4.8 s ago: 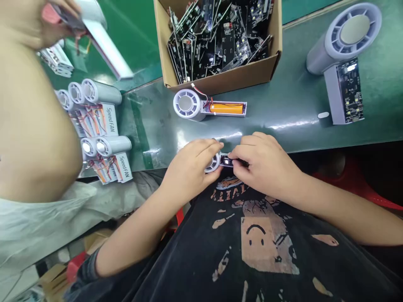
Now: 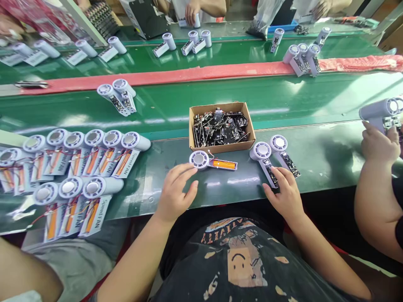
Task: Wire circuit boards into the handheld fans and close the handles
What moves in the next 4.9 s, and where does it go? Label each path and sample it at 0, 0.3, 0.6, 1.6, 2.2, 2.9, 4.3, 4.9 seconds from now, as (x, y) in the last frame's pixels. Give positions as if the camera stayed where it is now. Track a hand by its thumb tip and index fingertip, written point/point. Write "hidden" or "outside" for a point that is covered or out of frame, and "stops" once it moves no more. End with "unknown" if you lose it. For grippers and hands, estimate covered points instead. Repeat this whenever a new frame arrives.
lavender handheld fan with orange battery: (210, 162) (212, 162) (209, 178) (203, 193) (203, 193) (202, 192) (202, 196) (202, 193)
black circuit board: hidden hidden hidden hidden (192, 115) (164, 205) (178, 212) (183, 202)
left hand: (194, 180)/(198, 170) (205, 170)/(207, 154) (205, 187)/(207, 168) (207, 123)/(203, 128) (196, 110)/(195, 110) (160, 192)/(170, 187) (191, 211)/(189, 205) (196, 200)/(195, 200)
right hand: (266, 183)/(270, 166) (267, 185)/(269, 171) (266, 187)/(272, 171) (268, 180)/(271, 170) (268, 182)/(268, 171) (221, 213)/(212, 202) (197, 201)/(195, 205) (203, 195)/(201, 198)

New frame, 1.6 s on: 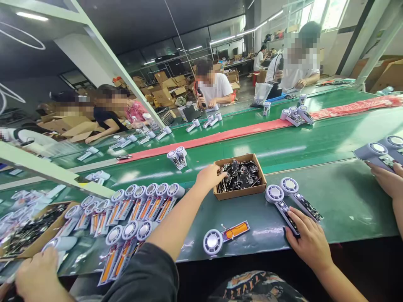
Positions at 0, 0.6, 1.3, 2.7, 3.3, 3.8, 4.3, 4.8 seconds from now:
black circuit board: hidden (214, 168) (194, 243) (202, 259) (206, 248) (206, 256) (211, 257) (212, 259)
left hand: (224, 173)/(222, 177) (217, 166)/(216, 165) (192, 230)/(198, 228) (213, 257)/(211, 252) (218, 245)/(217, 247) (208, 255)/(213, 251) (213, 256)/(217, 249) (214, 259)/(219, 249)
right hand: (287, 225)/(287, 213) (288, 227)/(285, 214) (240, 258)/(231, 244) (219, 248)/(217, 252) (223, 241)/(222, 245) (217, 246)/(219, 252) (219, 248)/(222, 256) (218, 249)/(221, 257)

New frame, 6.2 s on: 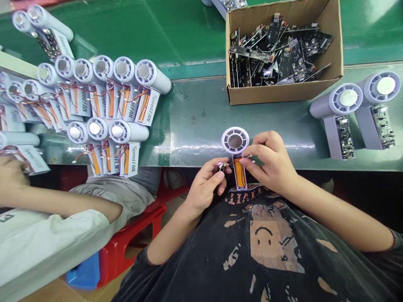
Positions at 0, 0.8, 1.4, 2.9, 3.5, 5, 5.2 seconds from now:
black circuit board: (222, 168) (225, 172) (227, 172) (227, 175) (229, 174) (234, 172) (235, 171)
left hand: (223, 172)/(226, 160) (228, 178)/(229, 167) (230, 177)/(232, 167) (230, 179)/(234, 170) (231, 177)/(235, 167) (239, 177)/(241, 164) (240, 178)/(241, 163)
right hand: (243, 158)/(244, 157) (252, 160)/(244, 160) (246, 178)/(238, 181) (248, 166)/(240, 163) (245, 169)/(239, 169) (245, 163)/(248, 175) (244, 162)/(247, 175)

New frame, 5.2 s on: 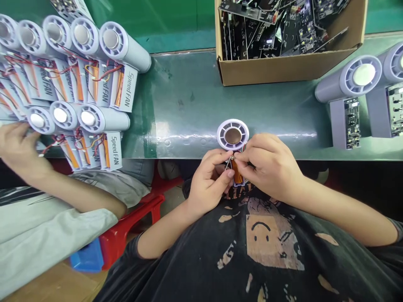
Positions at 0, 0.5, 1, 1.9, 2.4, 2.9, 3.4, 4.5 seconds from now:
black circuit board: (228, 164) (229, 164) (225, 160) (224, 153) (225, 155) (226, 162) (225, 165) (245, 170)
left hand: (234, 171)/(235, 155) (234, 171)/(238, 154) (228, 166)/(228, 155) (229, 168)/(232, 167) (230, 167)/(233, 158) (229, 166)/(233, 150) (231, 165)/(239, 147) (235, 240)/(243, 161)
right hand: (238, 154)/(242, 167) (238, 156)/(240, 166) (252, 148)/(244, 148) (238, 163)/(240, 170) (239, 157)/(238, 164) (241, 149)/(246, 164) (244, 150)/(246, 163) (242, 176)/(248, 176)

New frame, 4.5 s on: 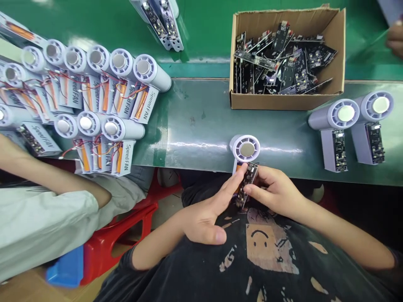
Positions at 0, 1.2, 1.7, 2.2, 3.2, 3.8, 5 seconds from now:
lavender handheld fan with orange battery: (244, 163) (245, 164) (239, 160) (237, 164) (233, 169) (235, 167) (240, 167)
black circuit board: (247, 185) (258, 183) (255, 173) stops
left hand: (236, 249)/(247, 177) (241, 170)/(247, 166) (232, 164)/(236, 166) (232, 172)/(233, 166) (233, 177)/(230, 177) (233, 181)/(231, 168) (236, 171)/(234, 149)
right hand: (244, 190)/(248, 190) (258, 184)/(252, 184) (256, 178)/(254, 180) (254, 178)/(249, 178) (256, 177)/(250, 174) (253, 179)/(246, 166) (256, 172)/(245, 166)

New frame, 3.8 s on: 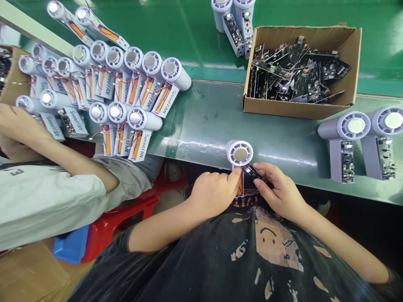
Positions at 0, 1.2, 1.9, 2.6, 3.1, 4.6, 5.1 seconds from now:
lavender handheld fan with orange battery: (240, 166) (245, 167) (245, 167) (252, 168) stops
black circuit board: (256, 174) (257, 173) (255, 172) (264, 173) (255, 172) (264, 173) (264, 173)
left hand: (237, 180)/(237, 168) (240, 170)/(241, 149) (242, 170)/(240, 151) (251, 174)/(253, 167) stops
right hand: (256, 179)/(251, 167) (260, 173)/(250, 166) (260, 172)/(251, 164) (258, 171)/(255, 165) (256, 171)/(262, 172) (266, 179)/(254, 175) (265, 178)/(255, 174)

